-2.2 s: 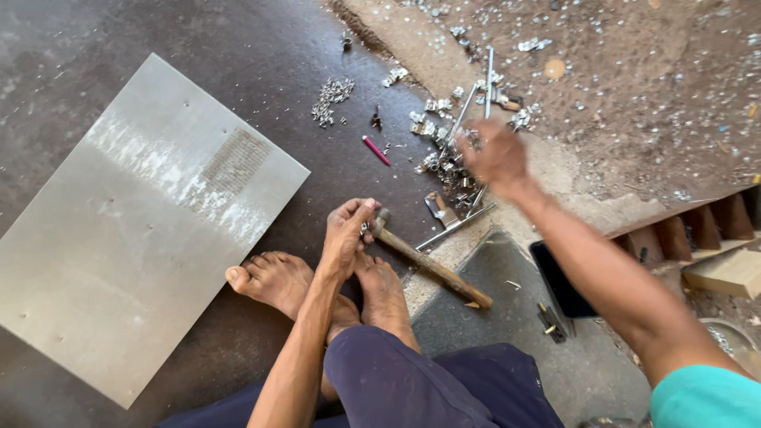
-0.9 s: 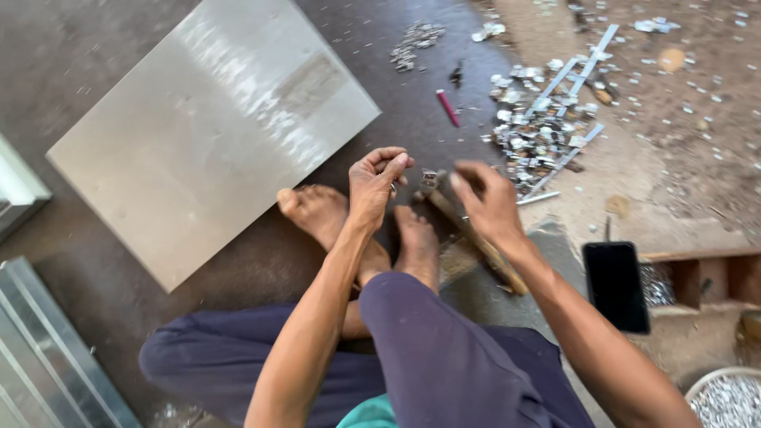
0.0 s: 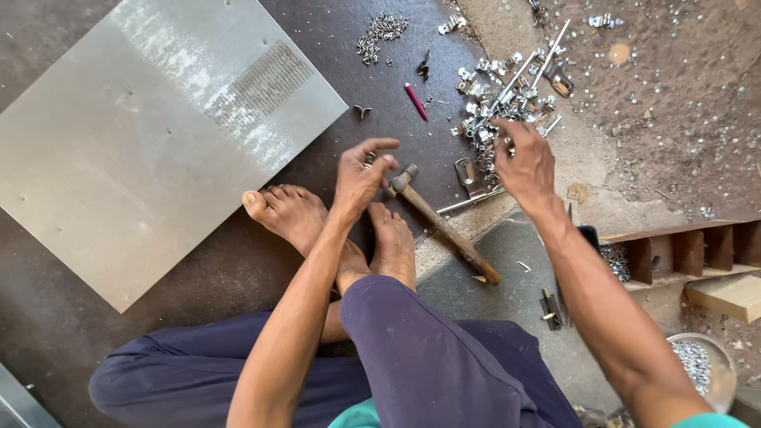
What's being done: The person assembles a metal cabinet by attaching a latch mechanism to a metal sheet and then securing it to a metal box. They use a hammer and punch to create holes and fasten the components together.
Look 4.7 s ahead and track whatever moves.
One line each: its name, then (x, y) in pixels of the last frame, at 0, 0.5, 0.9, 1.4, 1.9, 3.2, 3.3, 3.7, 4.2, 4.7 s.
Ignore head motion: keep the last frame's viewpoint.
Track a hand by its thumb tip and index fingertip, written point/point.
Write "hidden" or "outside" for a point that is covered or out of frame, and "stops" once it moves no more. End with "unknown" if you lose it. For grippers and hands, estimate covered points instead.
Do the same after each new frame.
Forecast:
large grey metal sheet: (160, 137) (160, 137) (160, 137) (160, 137) (198, 130) (184, 122) stops
steel latch bolt with hasp: (470, 196) (470, 196) (480, 172) (390, 140) (254, 93) (96, 116) (89, 118) (93, 110) (184, 183) (36, 175)
shiny bolt guide bracket: hidden hidden hidden hidden (245, 131) (245, 131) (245, 131) (249, 133) (331, 207) (260, 155)
small metal latch staple: hidden hidden hidden hidden (223, 155) (223, 155) (223, 155) (223, 155) (223, 155) (239, 154)
left hand: (390, 155)/(395, 144) (413, 147)/(411, 141) (437, 125)/(441, 128) (254, 123)/(253, 111) (116, 203)/(108, 216) (180, 180)/(166, 154) (192, 160)/(175, 140) (220, 143)/(208, 129) (229, 138)/(241, 125) (183, 203)/(162, 189)
right hand: (494, 140)/(490, 128) (449, 169)/(461, 158) (479, 183)/(491, 165) (482, 175)/(469, 164) (330, 127)/(325, 117) (286, 124)/(291, 133) (282, 122)/(291, 134) (293, 127)/(292, 131) (318, 167)/(333, 181) (275, 145)/(267, 156)

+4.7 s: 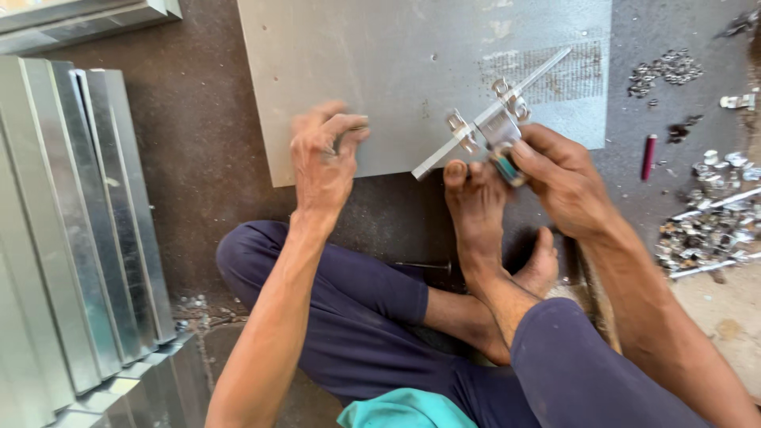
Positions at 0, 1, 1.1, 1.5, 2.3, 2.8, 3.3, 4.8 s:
pink marker pen: (648, 157) (648, 157) (648, 157) (648, 157) (648, 157) (648, 157) (461, 146) (410, 155)
steel latch bolt with hasp: (495, 120) (429, 130) (433, 128) (427, 128) (442, 133) (432, 137) (432, 131) (426, 129)
shiny bolt guide bracket: (461, 131) (425, 152) stops
shiny bolt guide bracket: (509, 99) (425, 109) (426, 105) (421, 107) (432, 79) (426, 82) (426, 74) (419, 73)
small metal latch staple: (431, 111) (468, 131) (471, 129) (464, 131) stops
left hand: (370, 133)/(366, 110) (408, 163)/(408, 143) (412, 161)/(411, 145) (413, 156)/(411, 142) (436, 110)/(413, 52) (430, 146)/(429, 61) (429, 139)/(422, 56) (427, 134)/(418, 54)
right hand: (517, 146)/(494, 147) (456, 141)/(451, 116) (455, 148)/(444, 116) (452, 146)/(439, 117) (603, 116)/(614, 98) (648, 160)/(670, 138) (479, 149)/(480, 136) (419, 156)/(417, 145)

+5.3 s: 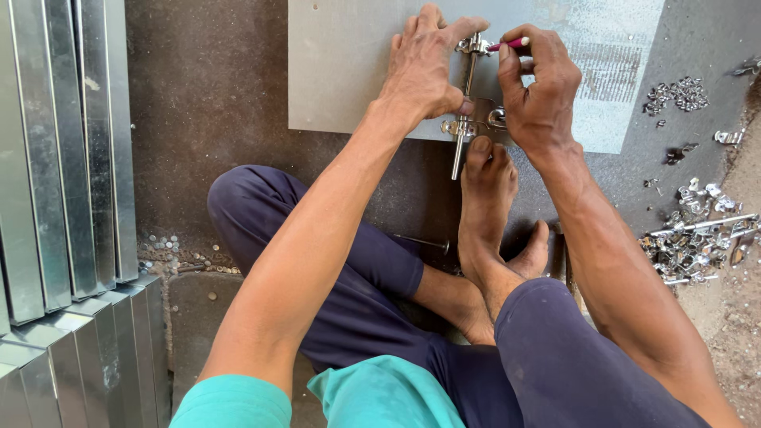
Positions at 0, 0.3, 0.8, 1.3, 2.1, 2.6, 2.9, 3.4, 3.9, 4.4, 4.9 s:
pink marker pen: (508, 45) (506, 42) (479, 42) (537, 126) (510, 140) (567, 136) (555, 133) (544, 133) (522, 126) (525, 106) (562, 178)
steel latch bolt with hasp: (471, 111) (471, 110) (465, 111) (478, 103) (513, 99) (440, 88) stops
shiny bolt guide bracket: (459, 128) (459, 128) (459, 128) (459, 128) (452, 130) (421, 189) stops
shiny bolt guide bracket: (474, 46) (473, 46) (468, 45) (474, 40) (484, 49) (439, 34) stops
left hand: (463, 113)/(482, 21) (463, 114)/(480, 23) (464, 111)/(481, 21) (466, 106)/(478, 12) (502, 128)/(487, 96) (404, 102)/(408, 72) (497, 139)/(499, 106) (495, 132)/(494, 108) (495, 128)/(494, 106) (491, 127)/(494, 106) (487, 100)/(462, 39)
right hand: (503, 45)/(506, 37) (501, 43)/(504, 33) (481, 53)/(484, 40) (545, 111)/(526, 120) (525, 146)/(510, 136) (578, 140)/(569, 130) (551, 138)/(556, 127) (539, 136)/(545, 125) (517, 135)/(519, 121) (520, 114)/(523, 102) (557, 183)/(565, 157)

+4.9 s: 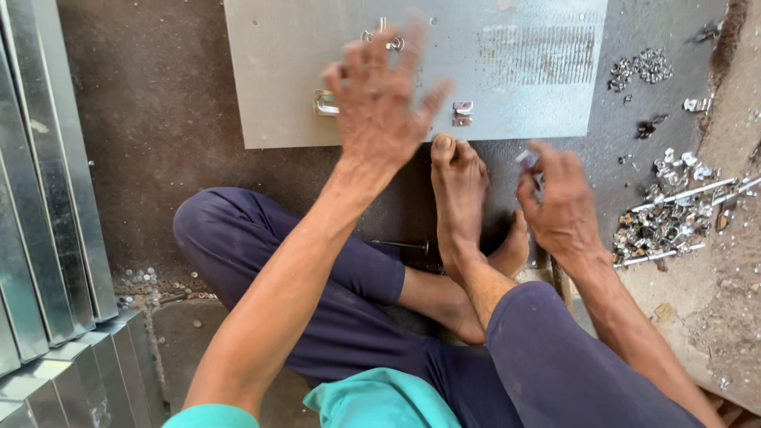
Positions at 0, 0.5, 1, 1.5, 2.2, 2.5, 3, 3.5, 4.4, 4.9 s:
large grey metal sheet: (415, 45) (415, 45) (435, 56) (443, 65) (455, 71) stops
wooden-handled hammer: (566, 285) (566, 285) (566, 285) (566, 285) (584, 284) (578, 232) (577, 210) (557, 210) (633, 216) (615, 182)
pink marker pen: (529, 169) (584, 138) stops
flat-headed steel punch: (402, 245) (402, 245) (402, 245) (402, 245) (391, 191) (436, 116) (442, 111) (436, 104) (488, 92) (511, 76)
steel latch bolt with hasp: (339, 103) (384, 190) (397, 179) stops
shiny bolt guide bracket: (384, 40) (425, 182) (452, 156) (452, 156) hidden hidden hidden hidden hidden hidden
small metal latch staple: (463, 113) (507, 132) hidden hidden (592, 164) stops
left hand: (444, 99)/(410, 42) (410, 204)/(433, 168) (326, 99)/(350, 111) (345, 130)/(365, 131) (399, 200)/(403, 201) (432, 126)/(435, 109) (437, 126)/(442, 107) (447, 114)/(454, 95) (468, 113)/(487, 91) (502, 85)/(523, 56)
right hand: (526, 174)/(530, 147) (522, 146)/(530, 136) (617, 110)/(604, 125) (596, 114)/(589, 124) (522, 216)/(509, 204) (571, 293)/(578, 265) (571, 261)/(565, 231) (566, 254)/(564, 229) (601, 252)/(602, 228) (609, 239)/(605, 222)

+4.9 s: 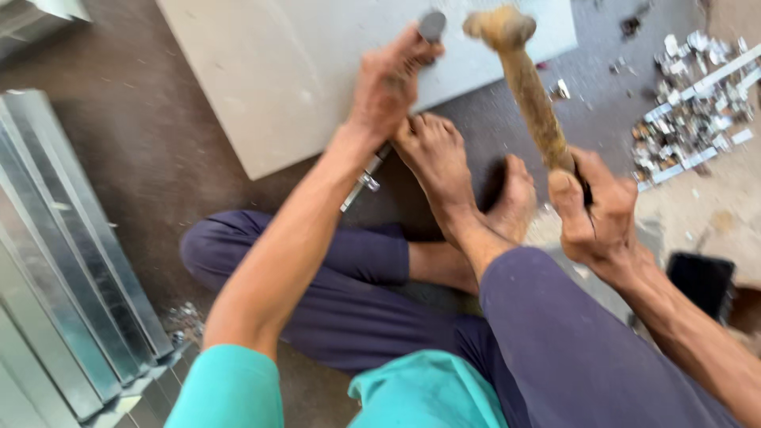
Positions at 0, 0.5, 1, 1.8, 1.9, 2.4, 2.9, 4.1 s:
wooden-handled hammer: (537, 109) (581, 83) (554, 93) (578, 45) (602, 14) (460, 64) (457, 24) (444, 63)
flat-headed steel punch: (430, 31) (426, 26) (444, 35) (361, 23) (224, 50) (202, 57) (343, 20) (381, 13)
left hand: (427, 42)/(434, 7) (430, 43)/(437, 19) (435, 51)/(439, 31) (355, 49)/(352, 12) (255, 55)/(248, 30) (216, 66)/(208, 49) (341, 40)/(339, 13) (376, 22)/outside
right hand: (561, 170)/(559, 153) (590, 151)/(576, 139) (574, 171)/(572, 154) (576, 105)/(572, 122) (564, 59)/(582, 70) (484, 123)/(494, 108) (477, 107)/(478, 99) (485, 127)/(488, 108)

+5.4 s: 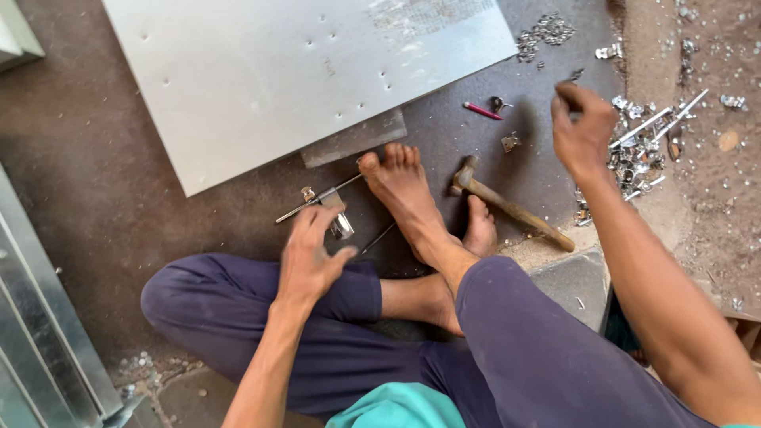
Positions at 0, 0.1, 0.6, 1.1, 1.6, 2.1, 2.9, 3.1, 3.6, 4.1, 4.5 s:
large grey metal sheet: (303, 50) (303, 50) (303, 50) (303, 50) (303, 50) (303, 50) (303, 50) (303, 50) (303, 50) (291, 27) outside
shiny bolt guide bracket: (309, 196) (309, 196) (309, 196) (304, 206) (298, 217) (345, 168) (361, 182) (363, 183) (344, 98) (332, 98) hidden
left hand: (336, 237)/(325, 198) (323, 237)/(316, 199) (331, 209)/(330, 178) (324, 214)/(319, 190) (290, 224)/(290, 215) (350, 184)/(352, 166) (355, 202)/(356, 185) (357, 204)/(359, 187) (329, 104)/(325, 100) (296, 152)/(307, 164) (226, 122)/(230, 69)
right hand: (552, 96)/(554, 83) (551, 75)/(555, 63) (406, 146)/(396, 127) (360, 189)/(343, 172) (404, 166)/(403, 160) (370, 183)/(366, 172) (377, 181)/(369, 166) (377, 181)/(369, 168) (358, 91)/(360, 80) (353, 146)/(338, 109) (337, 24)/outside

